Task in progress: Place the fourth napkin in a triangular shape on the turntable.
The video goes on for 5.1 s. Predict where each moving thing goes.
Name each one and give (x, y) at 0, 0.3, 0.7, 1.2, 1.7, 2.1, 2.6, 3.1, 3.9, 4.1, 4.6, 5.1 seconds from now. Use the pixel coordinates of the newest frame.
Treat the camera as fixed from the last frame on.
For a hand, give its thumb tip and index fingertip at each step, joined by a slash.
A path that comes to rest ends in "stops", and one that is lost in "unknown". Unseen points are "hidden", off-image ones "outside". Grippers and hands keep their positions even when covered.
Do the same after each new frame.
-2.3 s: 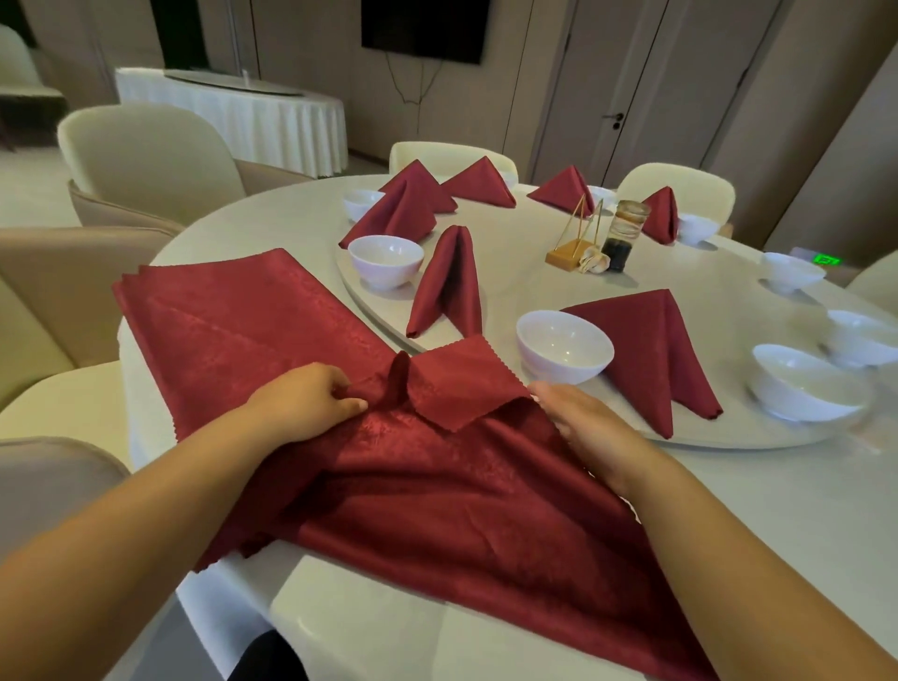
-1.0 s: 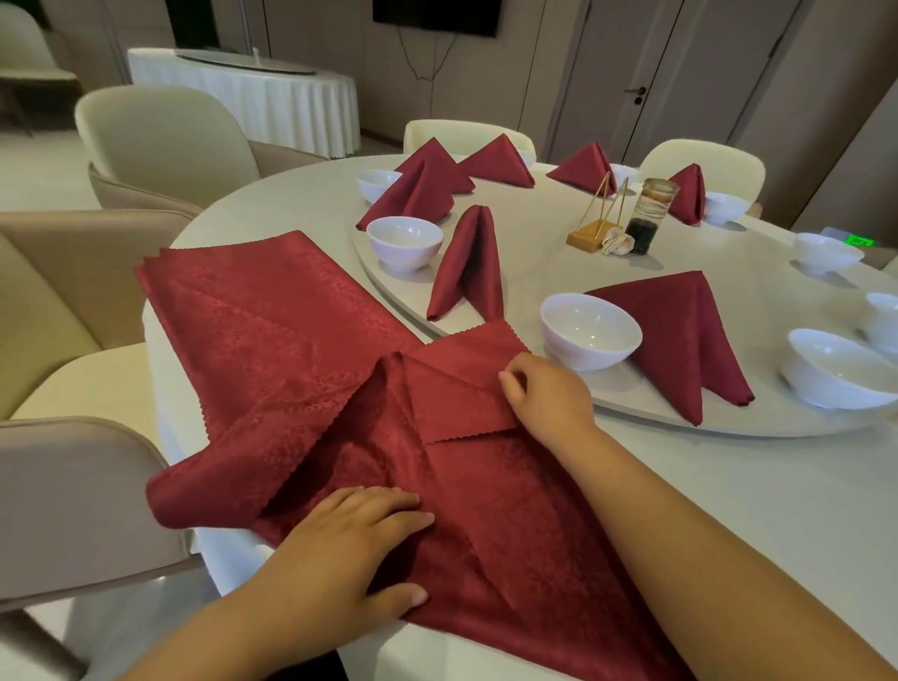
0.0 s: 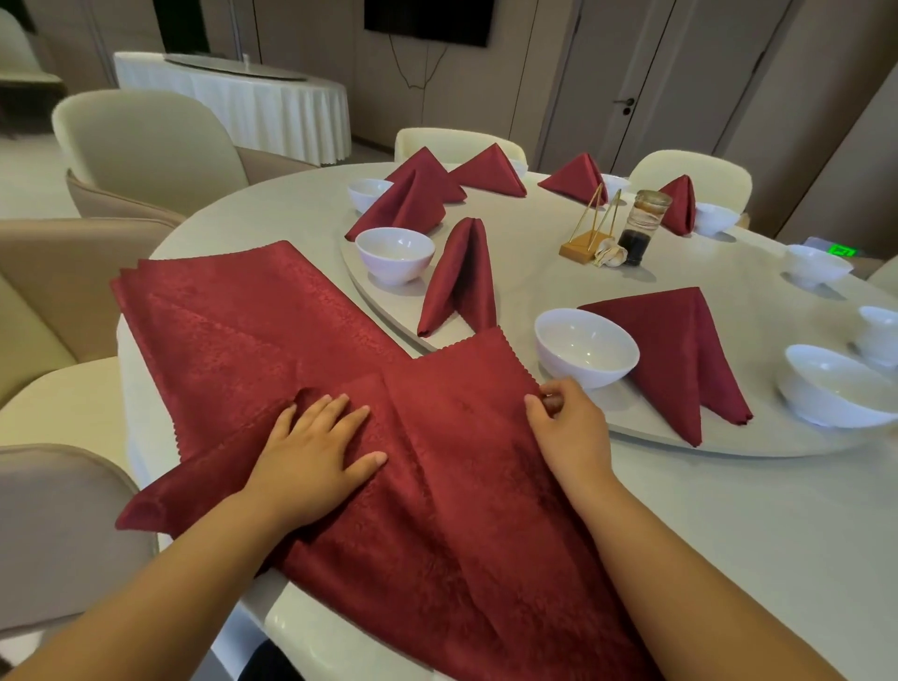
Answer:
red cloth napkin: (435, 498) (445, 512) (465, 528) (477, 533) (499, 514) (477, 511) (484, 497) (466, 503) (443, 504) (454, 504) (476, 511) (474, 508)
left hand: (385, 465)/(374, 388) (400, 449)/(383, 390) (456, 569)/(446, 546) (464, 574)/(440, 552) (512, 624)/(494, 583) (302, 596)/(254, 600) (338, 528)/(297, 444) (141, 447)/(161, 478) (97, 505)/(118, 486) (83, 492)/(63, 449) (444, 562)/(418, 511) (441, 552)/(407, 552)
right hand: (530, 389)/(536, 385) (589, 454)/(602, 448) (596, 492)/(616, 506) (639, 558)/(699, 585) (663, 499)/(675, 480) (505, 536)/(520, 474) (508, 536)/(519, 470) (509, 534)/(519, 470) (505, 539)/(515, 470) (504, 536)/(514, 469) (515, 578)/(522, 569) (521, 564)/(516, 544)

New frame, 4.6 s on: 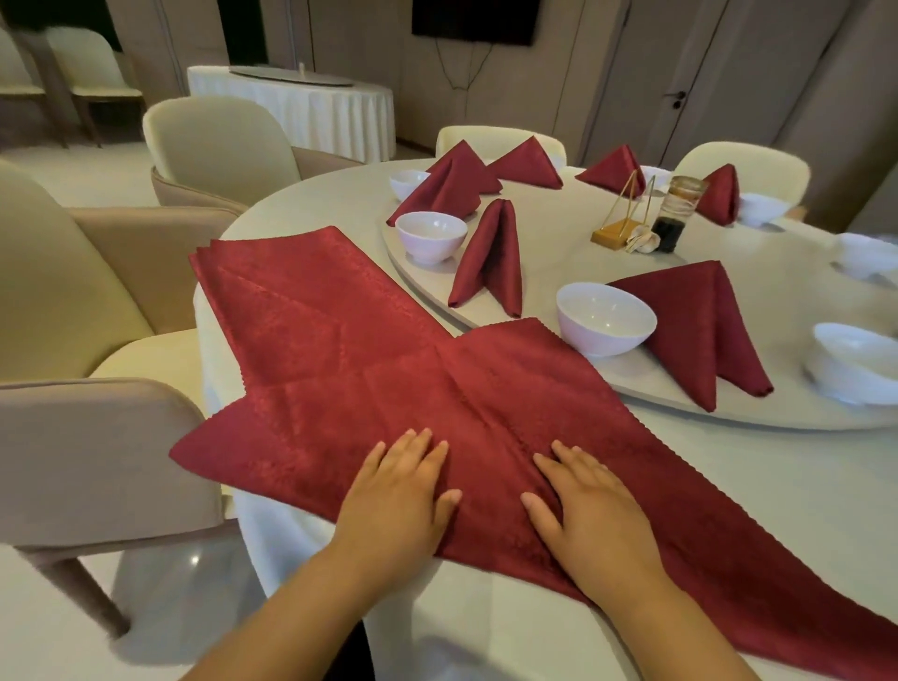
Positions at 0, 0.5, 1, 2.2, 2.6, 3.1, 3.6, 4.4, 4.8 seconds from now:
red cloth napkin: (491, 449) (489, 448) (503, 454) (511, 456) (522, 514) (497, 477) (471, 462) (472, 462) (469, 471)
left hand: (459, 482)/(441, 450) (458, 479)/(430, 486) (444, 497)/(416, 478) (477, 556)/(469, 547) (455, 627)/(484, 590) (527, 553)/(553, 528) (531, 573)/(566, 488) (521, 567)/(539, 544) (586, 590)/(604, 525)
right hand: (523, 505)/(532, 508) (527, 491)/(528, 485) (571, 550)/(561, 466) outside/(877, 662) outside (662, 374)/(661, 356) (586, 365)/(607, 357) (645, 487)/(644, 444) (650, 490)/(645, 442)

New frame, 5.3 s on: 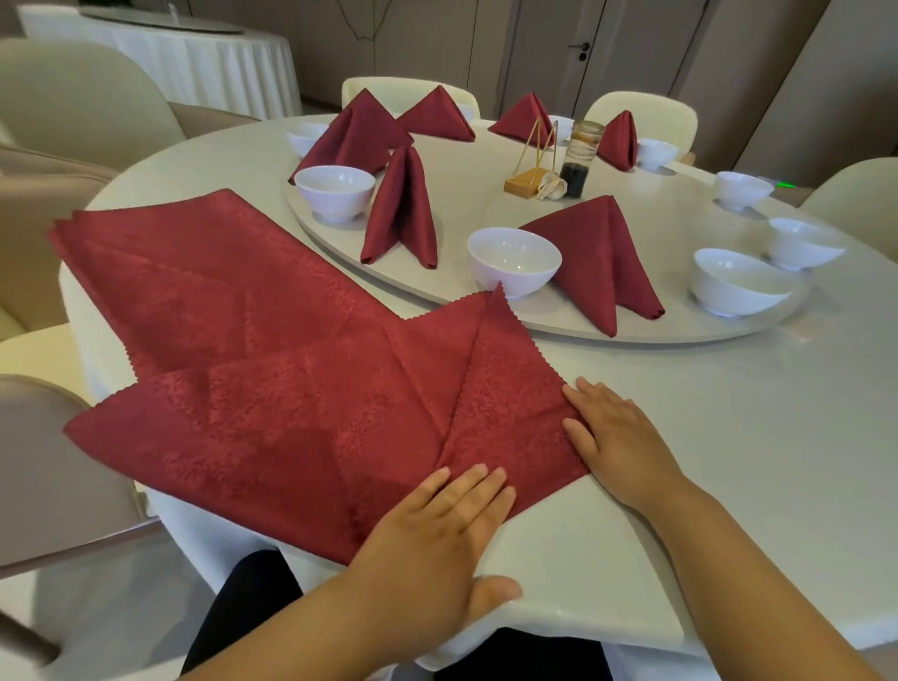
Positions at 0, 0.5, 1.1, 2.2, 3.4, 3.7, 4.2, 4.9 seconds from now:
red cloth napkin: (400, 421) (397, 421) (391, 424) (364, 444) (414, 420) (414, 425) (352, 403) (334, 395)
left hand: (511, 539)/(479, 533) (444, 577)/(452, 505) (137, 474)/(158, 411) (300, 345)/(247, 351) (326, 319)/(320, 320) (334, 359)/(310, 360) (244, 330)/(225, 338) (342, 466)/(332, 446)
right hand: (562, 412)/(559, 371) (520, 453)/(507, 403) (405, 558)/(401, 546) (490, 409)/(479, 406) (515, 376)/(509, 368) (526, 383)/(534, 356) (458, 353)/(456, 325) (337, 418)/(372, 419)

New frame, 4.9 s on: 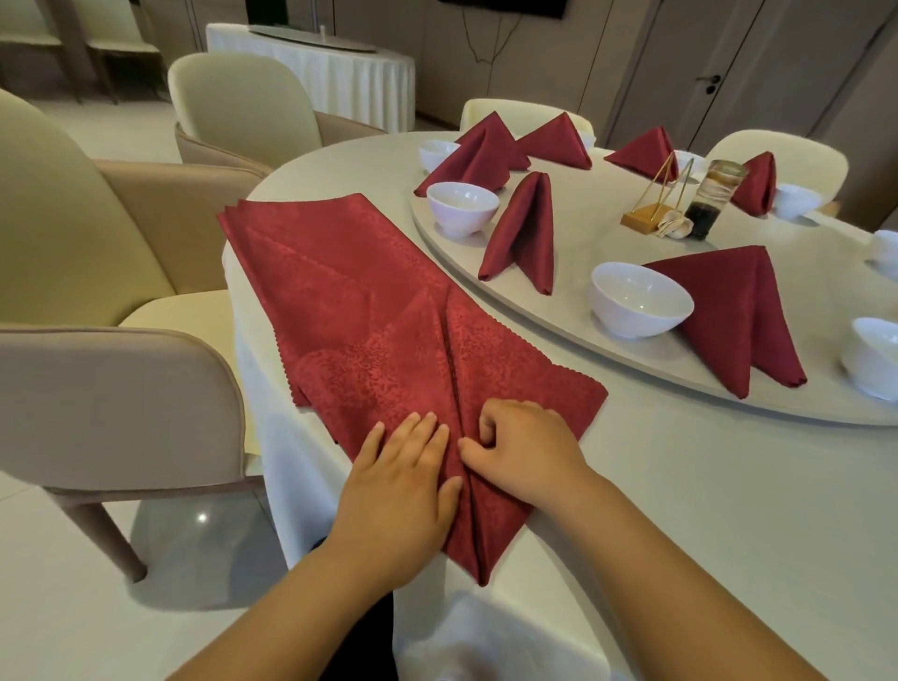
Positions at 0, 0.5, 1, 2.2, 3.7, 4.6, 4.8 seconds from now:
red cloth napkin: (452, 407) (451, 409) (452, 410) (448, 412) (457, 418) (479, 404) (510, 379)
left hand: (452, 478)/(437, 454) (446, 468)/(439, 441) (492, 524)/(486, 508) (412, 427)/(383, 401) (425, 506)/(443, 473) (416, 421)/(496, 368) (466, 321)/(428, 359)
right hand: (451, 429)/(488, 438) (456, 412)/(472, 420) (463, 474)/(447, 432) (460, 443)/(424, 408) (571, 415)/(554, 381) (559, 410)/(513, 384) (574, 341)/(577, 369)

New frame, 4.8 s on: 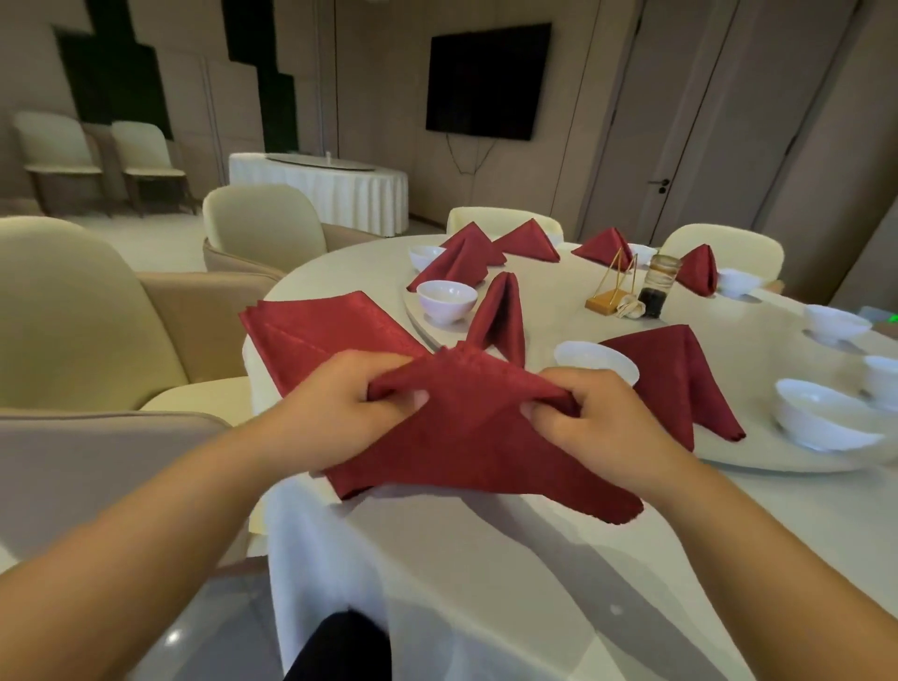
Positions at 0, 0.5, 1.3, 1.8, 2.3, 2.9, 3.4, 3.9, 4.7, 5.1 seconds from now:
red cloth napkin: (470, 428) (486, 498) (465, 489) (466, 500) (469, 498) (478, 528) (480, 537) (480, 545) stops
left hand: (438, 388)/(411, 415) (467, 404)/(481, 387) (442, 420)/(441, 417) (372, 482)/(367, 467) (361, 459)/(369, 446) (343, 478)/(384, 451) (375, 458)/(399, 453) (501, 505)/(455, 512) (497, 532)/(468, 458) (478, 491)/(458, 481)
right hand: (518, 401)/(515, 418) (532, 412)/(520, 413) (516, 432)/(516, 429) (579, 471)/(577, 464) (588, 479)/(586, 474) (594, 483)/(592, 483) (613, 483)/(590, 476) (494, 476)/(477, 443) (564, 486)/(564, 451) (485, 496)/(458, 454)

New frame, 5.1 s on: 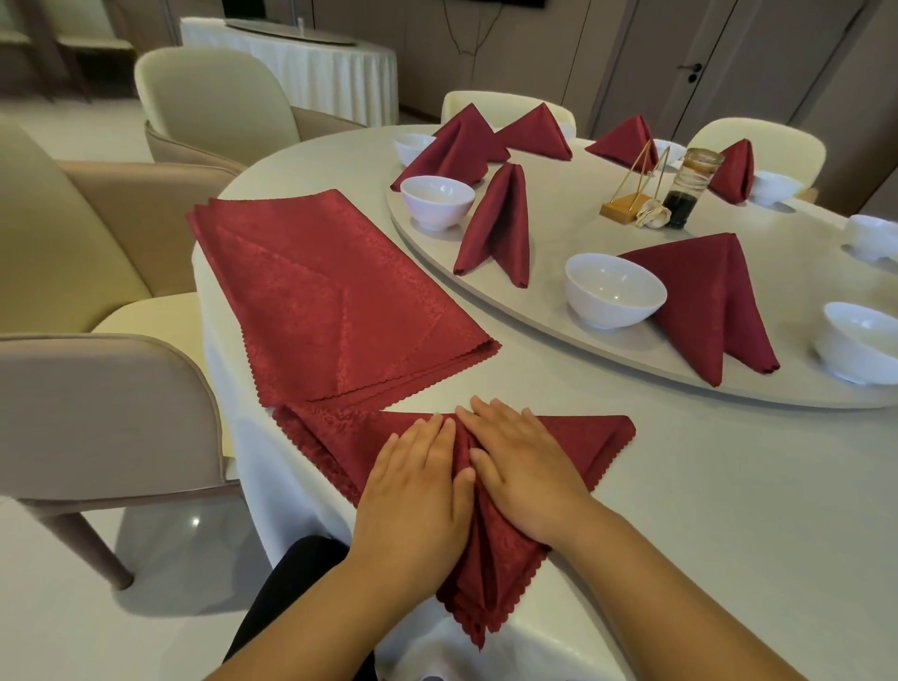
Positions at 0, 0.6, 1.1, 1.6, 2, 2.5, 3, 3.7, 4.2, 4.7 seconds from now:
red cloth napkin: (473, 498) (466, 498) (473, 499) (470, 503) (475, 241) (467, 417) (456, 410) (458, 409) (513, 409) (532, 411)
left hand: (469, 440)/(446, 420) (380, 439)/(328, 382) (423, 399)/(426, 384) (419, 417)/(410, 414) (415, 249)/(407, 250) (431, 486)/(437, 467) (344, 424)/(332, 412) (317, 404)/(323, 400) (499, 316)/(507, 317) (624, 426)/(610, 425)
right hand: (478, 446)/(447, 389) (484, 451)/(446, 388) (500, 427)/(484, 399) (498, 431)/(513, 433) (540, 283)/(545, 280) (502, 465)/(486, 448) (468, 445)/(453, 433) (462, 446)/(442, 408) (590, 442)/(563, 406) (664, 400)/(643, 407)

